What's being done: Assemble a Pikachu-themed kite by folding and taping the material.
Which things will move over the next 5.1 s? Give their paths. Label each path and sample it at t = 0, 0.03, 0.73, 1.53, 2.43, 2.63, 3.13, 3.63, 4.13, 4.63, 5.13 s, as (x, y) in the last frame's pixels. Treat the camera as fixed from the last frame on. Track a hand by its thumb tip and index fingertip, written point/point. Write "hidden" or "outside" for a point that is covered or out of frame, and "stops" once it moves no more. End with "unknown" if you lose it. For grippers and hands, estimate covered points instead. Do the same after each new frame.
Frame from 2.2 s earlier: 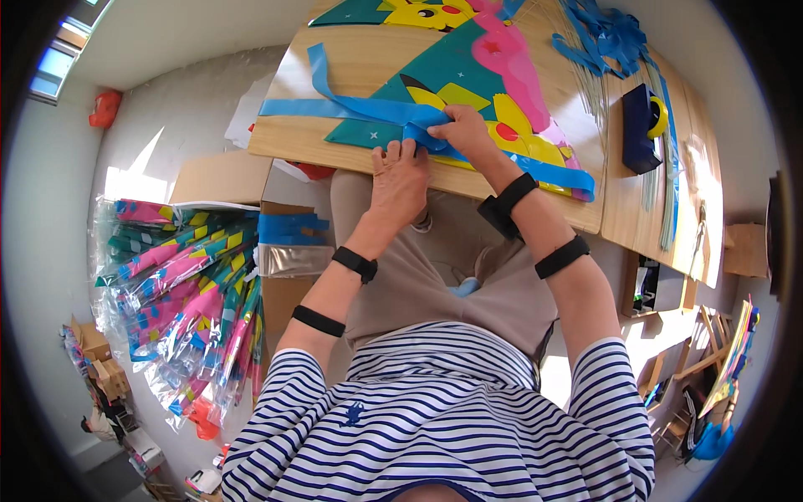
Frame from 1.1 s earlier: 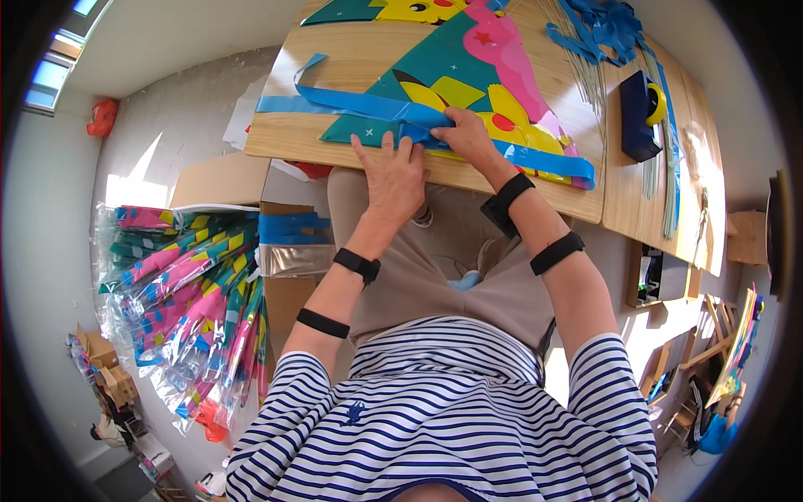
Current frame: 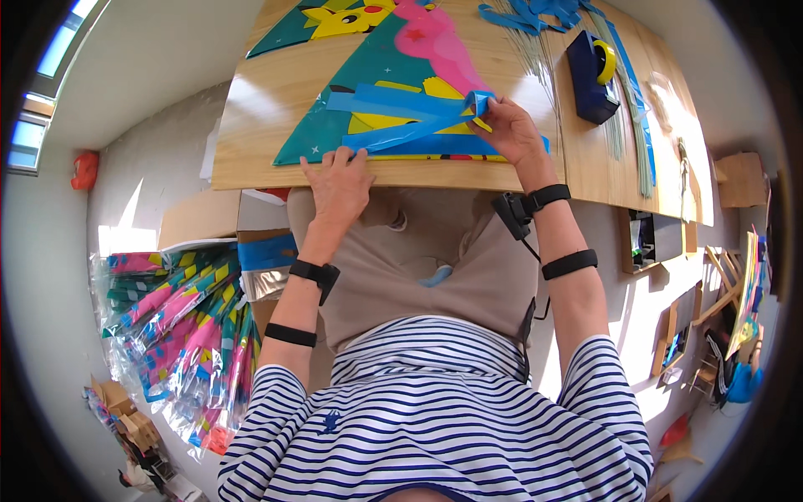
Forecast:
blue ribbon kite tail: (433, 125) (437, 126) (451, 138) (451, 139) (448, 135) (448, 135) (459, 125) (466, 138) (471, 140) (480, 145) (474, 147)
left hand: (368, 179)/(363, 152) (368, 179)/(363, 152) (366, 179)/(361, 153) (365, 179)/(361, 153) (365, 179)/(361, 153) (366, 180)/(362, 154) (364, 180)/(360, 154) (378, 158)/(359, 156) (397, 149)/(359, 147) (388, 147)/(356, 148) (389, 149)/(354, 145)
right hand: (488, 100)/(483, 94) (490, 101)/(486, 96) (491, 126)/(492, 122) (494, 128)/(491, 120) (480, 113)/(514, 89) (483, 131)/(517, 91) (545, 99)/(543, 99) (579, 136)/(571, 143) (595, 141)/(584, 148) (612, 153)/(601, 155) (601, 134)/(596, 143)

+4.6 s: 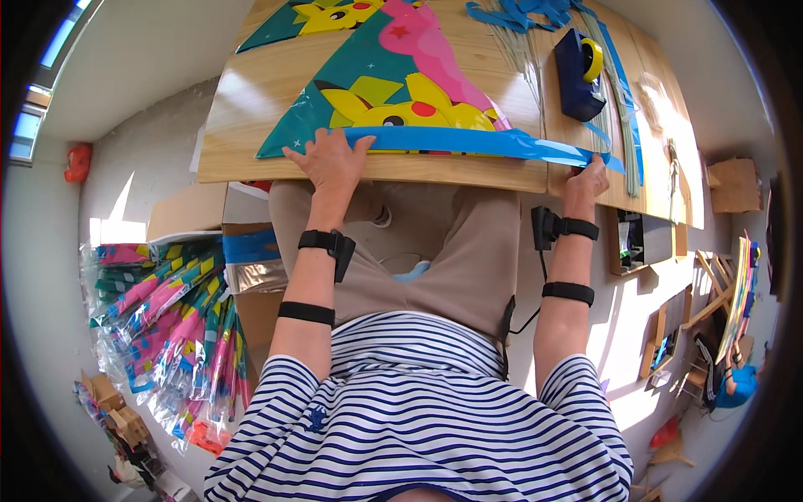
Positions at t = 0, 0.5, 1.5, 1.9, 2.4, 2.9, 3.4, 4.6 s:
blue ribbon kite tail: (462, 141) (455, 143) (440, 141) (428, 140) (442, 141) (444, 145) (444, 144) (427, 140)
left hand: (369, 142)/(338, 142) (370, 143)/(336, 139) (365, 147)/(341, 138) (368, 146)/(340, 137) (364, 146)/(341, 137) (339, 143)/(332, 143) (359, 138)/(333, 132) (357, 139)/(330, 131)
right hand: (599, 152)/(588, 154) (588, 132)/(583, 141) (407, 136)/(412, 128) (439, 102)/(443, 101) (405, 143)/(407, 131) (402, 145)/(402, 135) (400, 144)/(400, 136) (483, 138)/(488, 131)

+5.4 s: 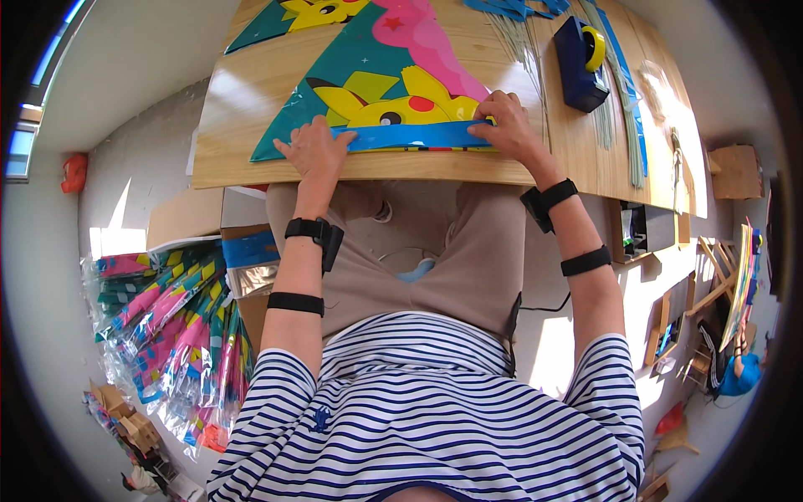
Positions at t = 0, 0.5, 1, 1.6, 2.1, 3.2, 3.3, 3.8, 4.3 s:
left hand: (351, 137)/(324, 129) (349, 137)/(323, 129) (351, 133)/(335, 121) (349, 151)/(347, 148) (347, 152)/(342, 144) (345, 176)/(324, 136) (338, 171)/(321, 139) (343, 150)/(343, 142) (339, 151)/(340, 145)
right hand: (473, 132)/(480, 121) (488, 131)/(492, 127) (478, 135)/(474, 130) (470, 148)/(476, 140) (479, 151)/(478, 141) (476, 151)/(477, 146) (477, 150)/(477, 144) (472, 149)/(477, 143) (486, 141)/(487, 141)

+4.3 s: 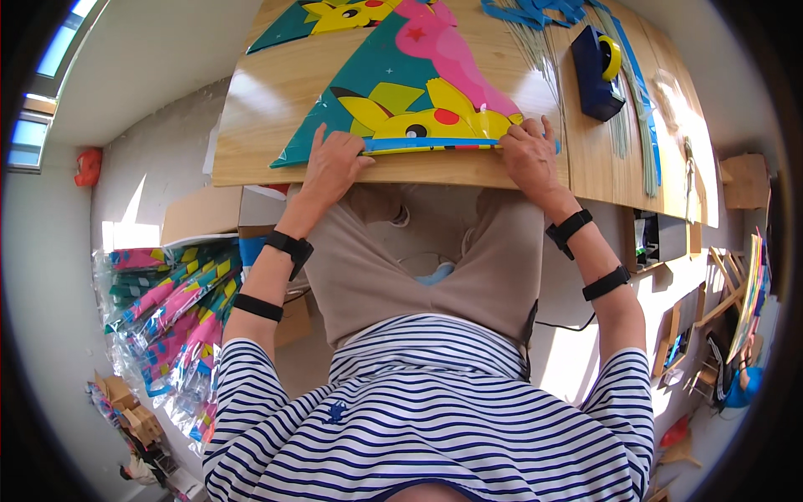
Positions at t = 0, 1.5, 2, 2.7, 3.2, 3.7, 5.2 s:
left hand: (362, 154)/(362, 148) (386, 132)/(385, 131) (387, 131)/(386, 131) (352, 177)/(322, 135) (414, 200)/(411, 147) (409, 203)/(406, 150) (399, 195)/(398, 146)
right hand: (506, 148)/(507, 148) (503, 143)/(506, 135) (445, 174)/(448, 129) (424, 194)/(439, 135) (463, 175)/(490, 126) (502, 169)/(532, 136) (621, 252)/(617, 244)

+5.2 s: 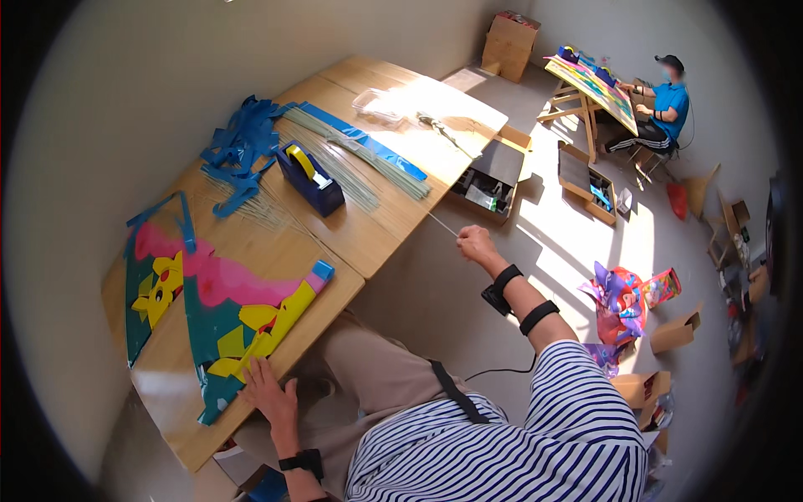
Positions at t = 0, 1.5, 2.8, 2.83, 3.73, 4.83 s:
thin kite stick: (444, 226) (252, 350) (266, 337) stops
left hand: (293, 387)/(260, 360) (300, 369)/(271, 350) (298, 375)/(269, 355) stops
right hand: (462, 243)/(456, 241) (268, 329)/(264, 331) (274, 328)/(272, 329) (275, 329)/(272, 330) (282, 323)/(274, 324) (336, 175)/(339, 175)

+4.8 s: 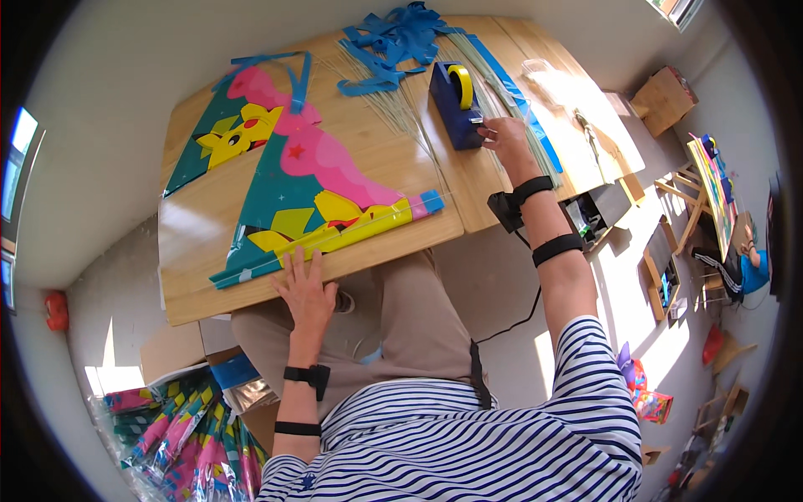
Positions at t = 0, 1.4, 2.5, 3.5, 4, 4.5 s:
thin kite stick: (333, 233) (333, 233) (321, 235) (314, 237) stops
right hand: (482, 117)/(483, 119) (481, 136)/(481, 140) (341, 227)/(343, 227) (351, 208)/(354, 213) (348, 262)/(333, 234) (341, 274)/(331, 236)

